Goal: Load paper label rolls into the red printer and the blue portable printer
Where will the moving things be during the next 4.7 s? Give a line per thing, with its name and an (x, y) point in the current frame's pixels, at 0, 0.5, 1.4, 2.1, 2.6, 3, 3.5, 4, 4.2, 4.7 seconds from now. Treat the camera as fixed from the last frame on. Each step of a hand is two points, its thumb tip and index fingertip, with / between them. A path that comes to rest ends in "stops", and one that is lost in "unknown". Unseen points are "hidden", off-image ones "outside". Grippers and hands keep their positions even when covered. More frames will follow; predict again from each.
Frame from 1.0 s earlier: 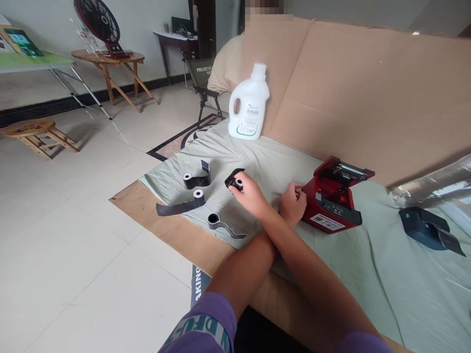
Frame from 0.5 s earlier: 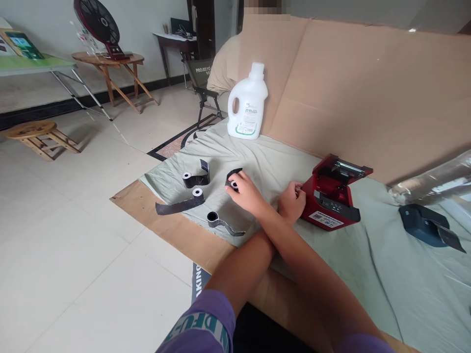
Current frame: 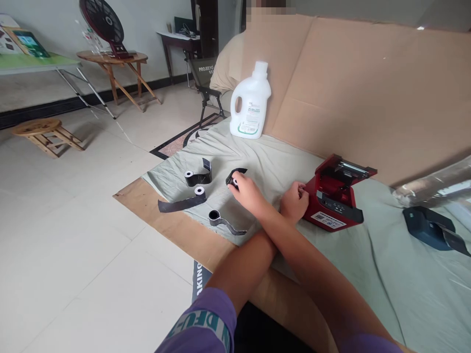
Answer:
black label roll with white core: (195, 178) (195, 178) (328, 173) (328, 205) (330, 206) (339, 207) (342, 212) (342, 216) stops
red printer with black lid: (333, 198) (333, 198) (333, 198) (333, 198) (333, 198) (341, 200) (344, 203) (341, 203) stops
left hand: (303, 192)/(306, 187) (299, 189)/(301, 183) (305, 185)/(305, 181) (320, 210)/(332, 205) (324, 212)/(337, 210) (335, 220)/(349, 219) (336, 222)/(349, 221) (333, 225)/(347, 225) (335, 225)/(350, 226) (336, 229)/(349, 229)
right hand: (231, 185)/(231, 183) (213, 170)/(206, 160) (345, 172)/(343, 167) (340, 200)/(331, 191) (343, 190)/(340, 192) (381, 173)/(370, 169) (382, 181)/(375, 185) (363, 198)/(353, 185) stops

